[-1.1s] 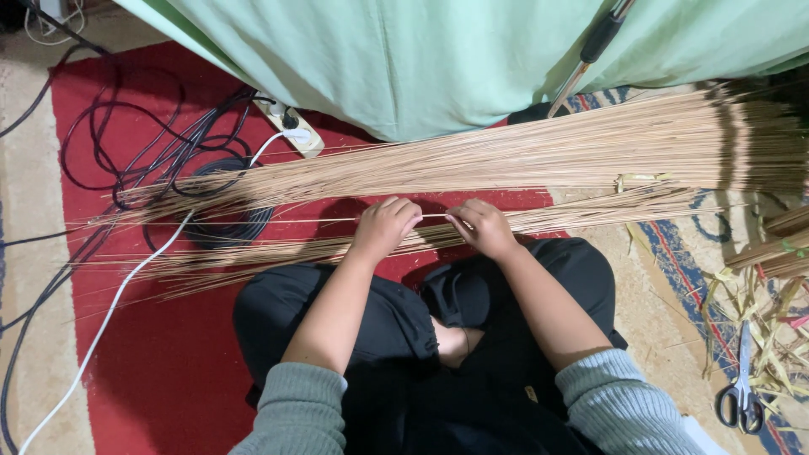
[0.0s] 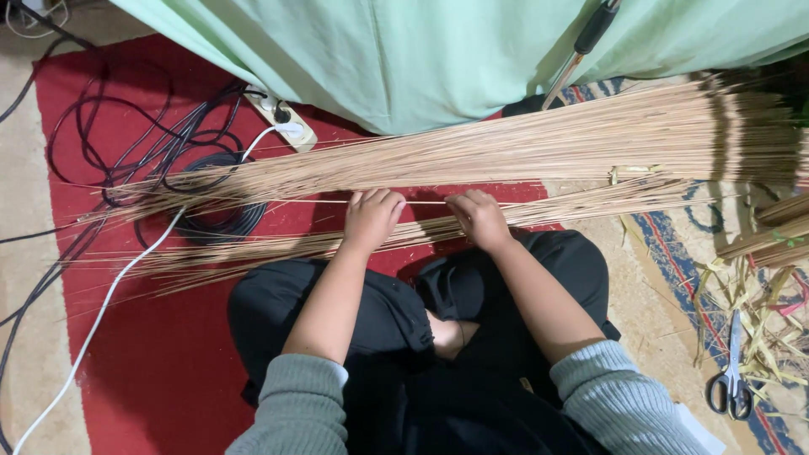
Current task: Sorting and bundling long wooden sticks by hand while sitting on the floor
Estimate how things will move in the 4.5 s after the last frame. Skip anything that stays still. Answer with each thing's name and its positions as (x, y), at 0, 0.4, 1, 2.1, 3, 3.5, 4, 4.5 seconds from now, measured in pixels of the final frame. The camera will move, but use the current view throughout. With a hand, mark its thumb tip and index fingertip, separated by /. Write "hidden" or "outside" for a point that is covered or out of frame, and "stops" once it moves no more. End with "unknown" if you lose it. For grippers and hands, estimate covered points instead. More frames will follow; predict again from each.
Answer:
long thin wooden stick: (427, 202) (429, 204) (446, 206) hidden hidden hidden hidden hidden
left hand: (402, 208)/(401, 203) (405, 210)/(401, 210) (375, 222)/(378, 223) (397, 192)/(396, 194) (406, 195)/(399, 177) (440, 183)/(437, 165) (367, 179)/(359, 180) (362, 191)/(356, 193)
right hand: (449, 205)/(447, 202) (452, 205)/(452, 202) (542, 195)/(539, 192) (501, 186)/(502, 183) (491, 183)/(494, 175) (467, 172)/(466, 170) (504, 157)/(499, 154) (483, 181)/(478, 176)

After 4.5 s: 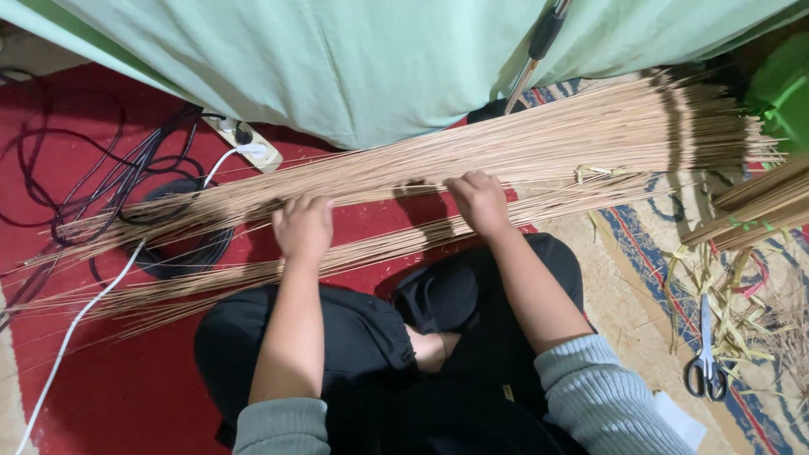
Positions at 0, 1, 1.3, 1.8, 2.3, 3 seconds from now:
long thin wooden stick: (407, 188) (405, 198) (404, 198) (407, 206) stops
left hand: (330, 208)/(324, 211) (364, 210)/(360, 211) (355, 204)/(346, 213) (381, 217)/(379, 214) stops
right hand: (451, 188)/(446, 184) (438, 197)/(437, 193) (449, 194)/(451, 191) (440, 201)/(439, 195) (436, 204)/(434, 198) (432, 206)/(439, 204)

